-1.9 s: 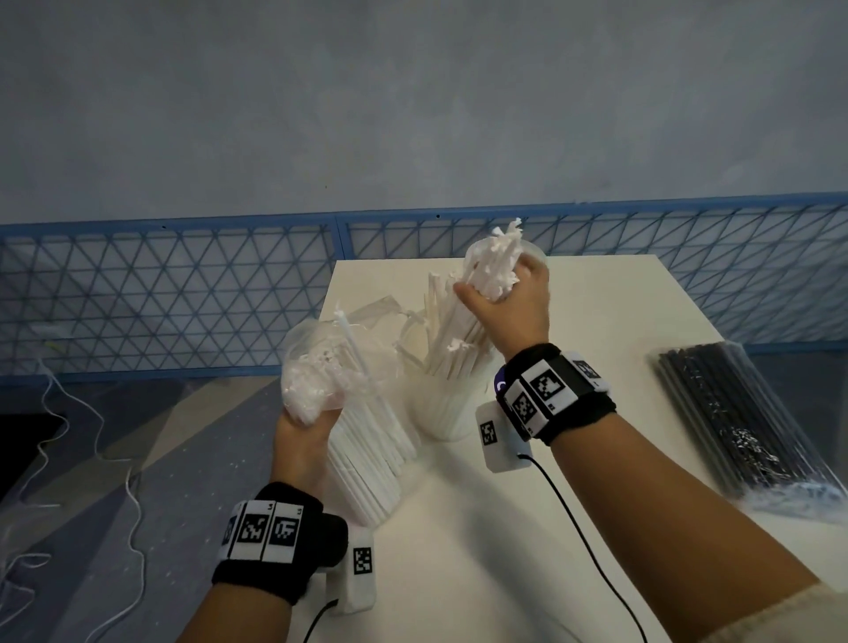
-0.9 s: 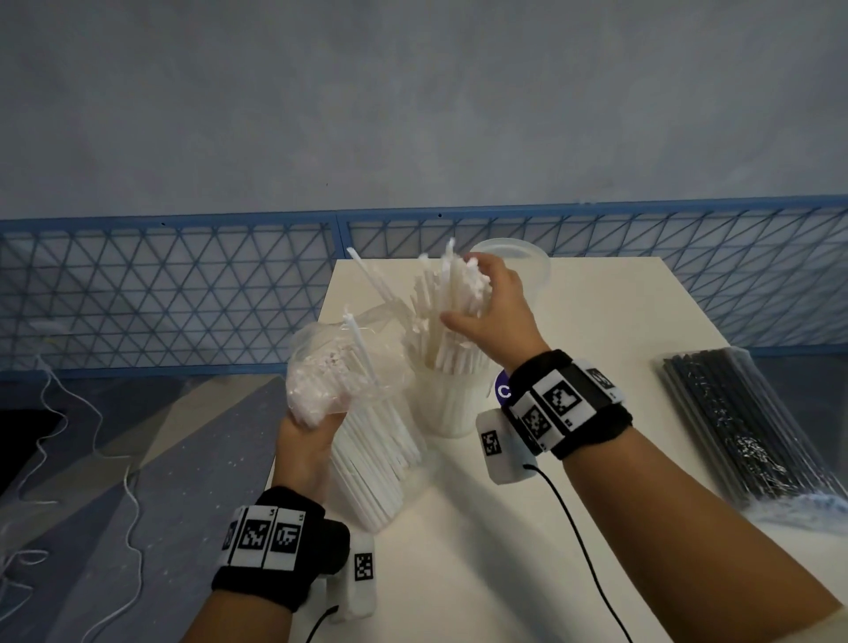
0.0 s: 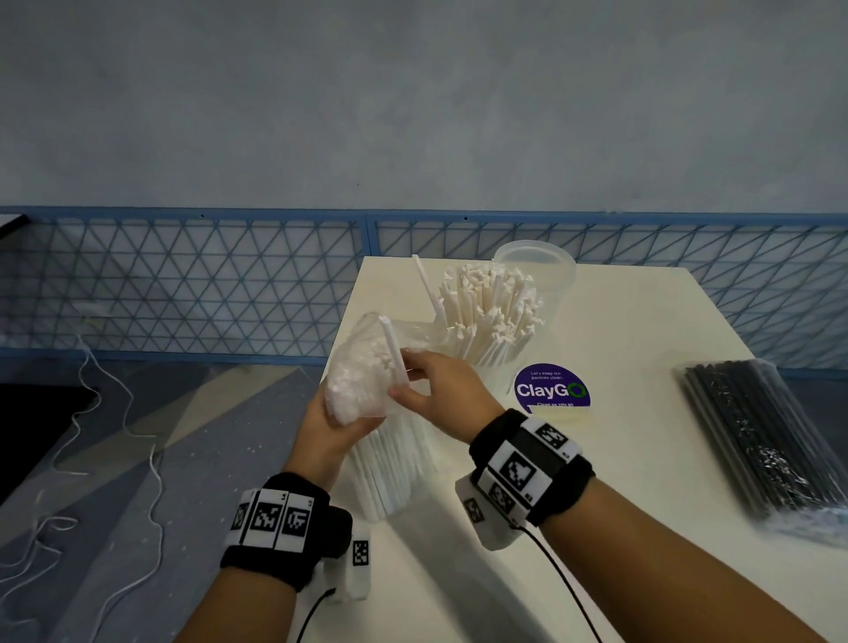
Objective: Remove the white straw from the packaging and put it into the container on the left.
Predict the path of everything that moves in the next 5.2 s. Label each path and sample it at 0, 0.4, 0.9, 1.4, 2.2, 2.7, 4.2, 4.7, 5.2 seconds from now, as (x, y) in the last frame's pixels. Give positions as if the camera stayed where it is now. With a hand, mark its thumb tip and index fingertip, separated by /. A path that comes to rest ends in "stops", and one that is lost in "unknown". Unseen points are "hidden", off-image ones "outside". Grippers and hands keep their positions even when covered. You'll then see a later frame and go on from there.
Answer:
clear plastic straw bag: (380, 418) (392, 431) (398, 443) (399, 445) (404, 440) (401, 434) (396, 401) (400, 401) (393, 403)
bunch of white wrapped straws: hidden hidden hidden (421, 407) (439, 399) (477, 330) (487, 315) (505, 319) (497, 316)
left hand: (392, 422)/(371, 371) (407, 435)/(389, 374) (422, 442)/(402, 377) (418, 439)/(403, 380) (416, 417)/(402, 375) (400, 406)/(377, 382) (397, 387)/(380, 371) (398, 391)/(385, 371) (393, 392)/(378, 371)
right hand: (384, 382)/(388, 354) (394, 416)/(387, 379) (394, 426)/(393, 388) (393, 420)/(389, 385) (405, 391)/(409, 380) (491, 272)/(491, 280) (481, 255)/(472, 263) (469, 318)/(537, 258) (488, 305)/(492, 289)

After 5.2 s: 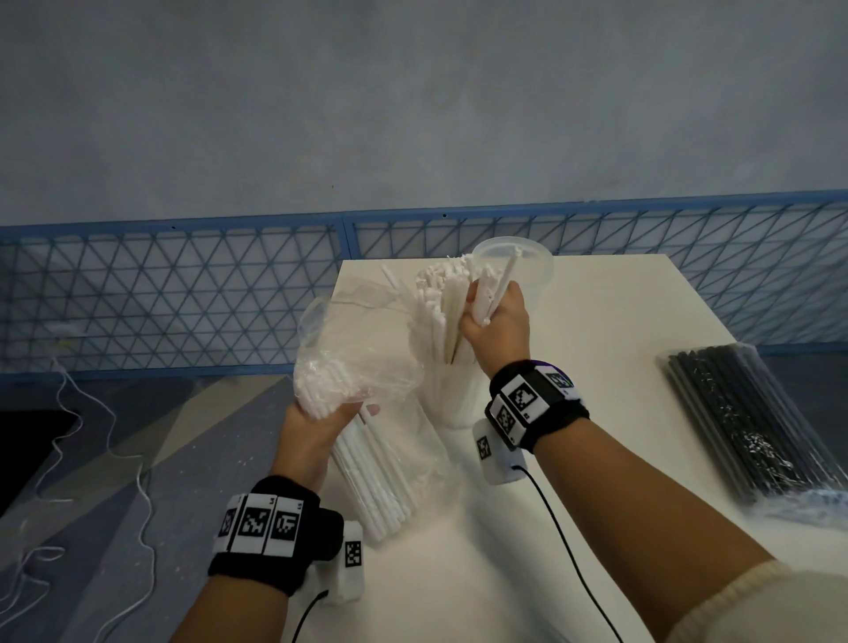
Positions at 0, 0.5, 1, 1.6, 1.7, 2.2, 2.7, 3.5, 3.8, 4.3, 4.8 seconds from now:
clear plastic straw bag: (372, 415) (374, 409) (395, 448) (395, 476) (399, 474) (401, 468) (405, 467) (411, 483) (385, 476) (404, 480) (394, 460)
bunch of white wrapped straws: (360, 457) (371, 449) (392, 447) (407, 439) (408, 439) (443, 375) (461, 335) (515, 253) (517, 249) (463, 313) hidden
left hand: (371, 404)/(356, 383) (384, 403)/(376, 380) (433, 482)/(401, 367) (362, 381)/(400, 381) (358, 383)/(401, 385) (347, 384)/(398, 423) (351, 375)/(375, 395) (328, 398)/(328, 396) (302, 416)/(301, 410) (324, 417)/(324, 416) (308, 440)/(309, 435)
right hand: (465, 308)/(468, 291) (476, 316)/(471, 305) (392, 450)/(389, 424) (380, 409)/(380, 402) (381, 411)/(379, 409) (430, 332)/(431, 325) (454, 293)/(437, 299) (513, 200)/(513, 199) (504, 202)/(494, 213) (443, 301)/(443, 311) (439, 363)/(484, 301)

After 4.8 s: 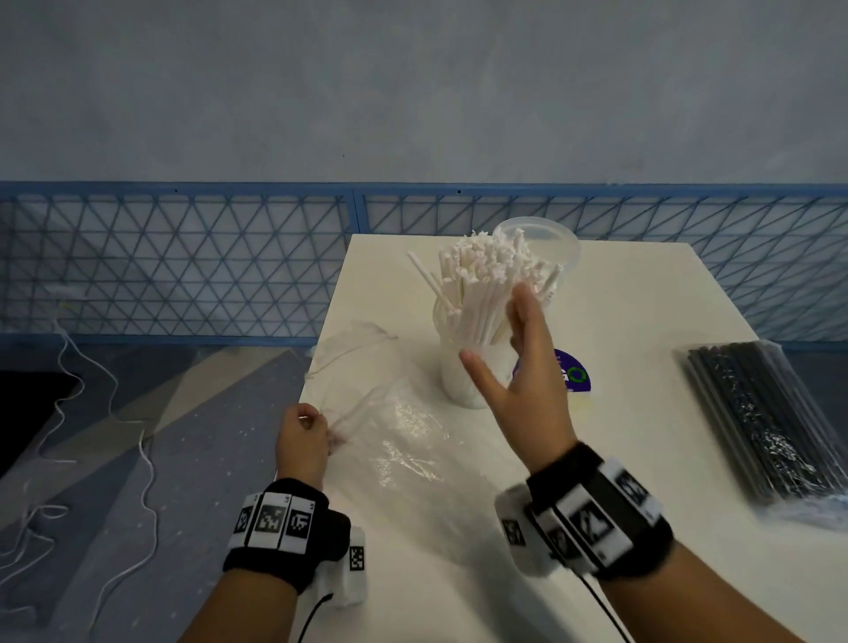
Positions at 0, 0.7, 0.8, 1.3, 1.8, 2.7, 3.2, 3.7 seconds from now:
clear plastic straw bag: (404, 444) (438, 465) (437, 459) (394, 450) (384, 457) (405, 460) (416, 460) (416, 460)
left hand: (316, 420)/(318, 415) (383, 404)/(383, 419) (374, 400)/(369, 428) (359, 410)/(354, 423) (311, 375)/(315, 395) (381, 508)/(345, 406) (452, 394)/(387, 309) (492, 342)/(489, 279)
right hand: (464, 350)/(514, 286) (492, 453)/(490, 455) (491, 443)/(491, 448) (427, 454)/(436, 423) (422, 520)/(430, 441) (476, 525)/(476, 426) (507, 383)/(541, 336) (478, 329)/(496, 264)

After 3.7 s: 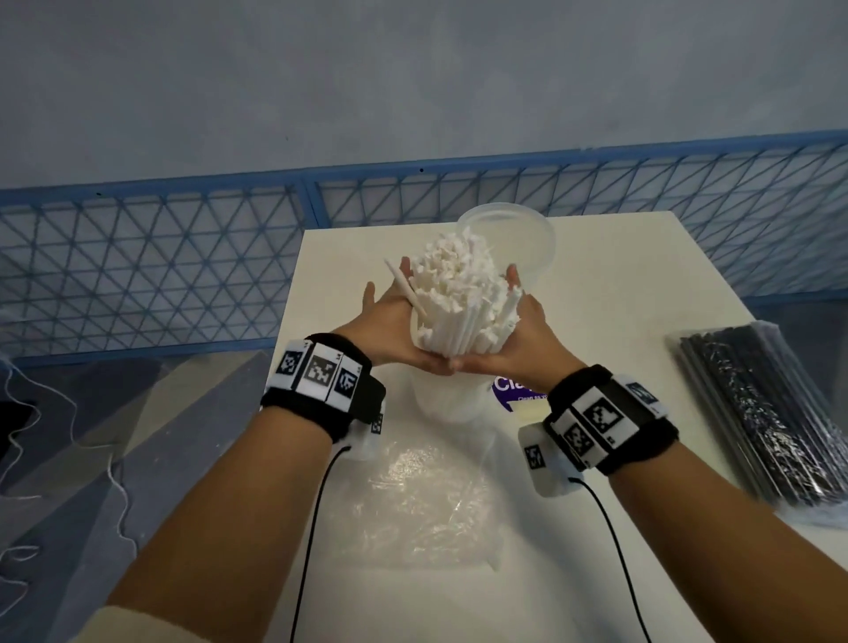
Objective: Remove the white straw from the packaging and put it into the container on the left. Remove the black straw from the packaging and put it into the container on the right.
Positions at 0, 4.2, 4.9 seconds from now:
plastic pack of black straws: (765, 416) (765, 416) (740, 409)

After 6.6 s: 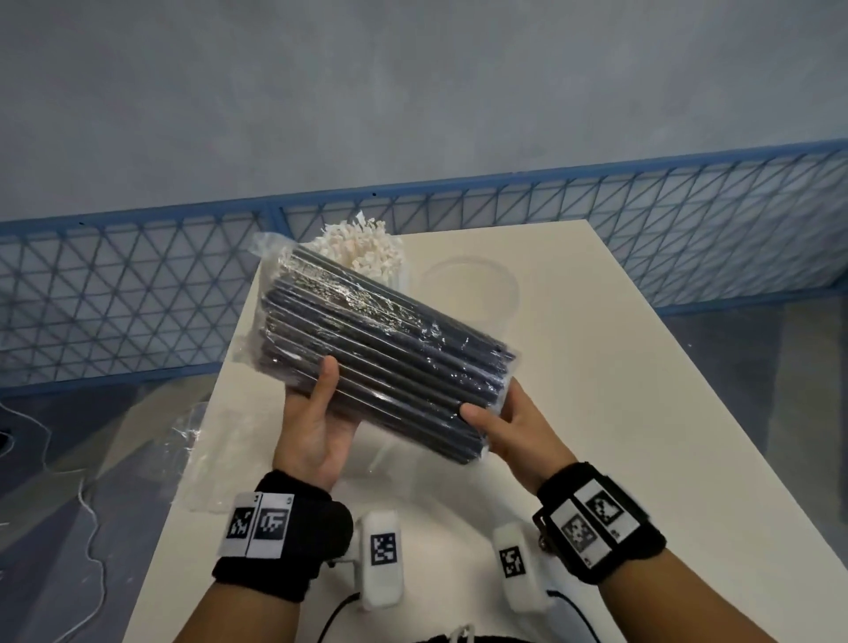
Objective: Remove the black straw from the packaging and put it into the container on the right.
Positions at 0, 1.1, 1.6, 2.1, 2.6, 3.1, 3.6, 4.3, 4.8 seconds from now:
plastic pack of black straws: (382, 351) (477, 403) (478, 404) (483, 401) (483, 402) (487, 398) (489, 395) (484, 427) (484, 427)
left hand: (336, 353)/(334, 332) (478, 394)/(455, 346) (478, 392)/(452, 333) (473, 392)/(453, 351) (464, 393)/(466, 366) (467, 364)/(470, 379) (481, 339)/(481, 336) (479, 355)/(479, 355) (428, 293)/(428, 289)
right hand: (459, 411)/(464, 367) (515, 326)/(539, 287) (512, 329)/(541, 291) (446, 433)/(514, 321) (444, 428)/(492, 330) (446, 415)/(498, 325) (453, 409)/(516, 326) (466, 408)/(495, 323) (476, 409)/(499, 334)

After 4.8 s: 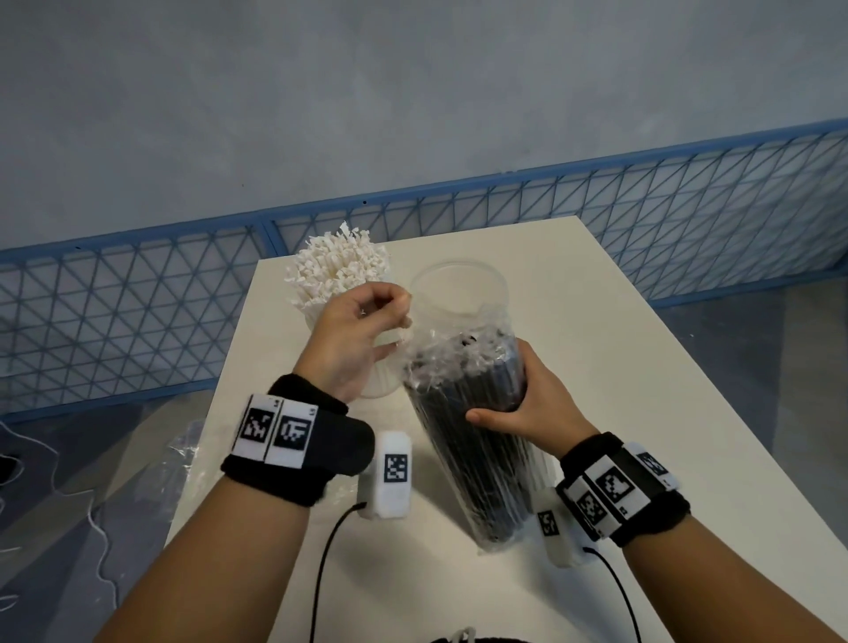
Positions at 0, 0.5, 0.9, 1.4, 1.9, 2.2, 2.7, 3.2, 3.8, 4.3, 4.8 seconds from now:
plastic pack of black straws: (474, 431) (475, 433) (437, 407) (395, 384) (396, 390) (390, 387) (382, 378) (353, 334) (376, 381) (379, 393) (378, 390)
bunch of black straws: hidden hidden hidden hidden hidden hidden (412, 316) (376, 252) (403, 338) (398, 317) (408, 308)
left hand: (409, 300)/(408, 297) (384, 276)/(365, 261) (459, 419)/(427, 364) (419, 394)/(390, 331) (416, 400)/(389, 338) (408, 399)/(379, 339) (406, 393)/(372, 337) (381, 353)/(343, 285) (400, 399)/(365, 346) (402, 406)/(369, 356) (400, 406)/(369, 357)
right hand: (464, 413)/(486, 337) (477, 415)/(493, 341) (495, 321)/(487, 327) (418, 293)/(402, 285) (410, 308)/(379, 279) (396, 296)/(408, 289) (400, 334)/(388, 299) (356, 267)/(354, 232) (400, 341)/(398, 338) (418, 288)/(419, 276) (367, 325)/(403, 285)

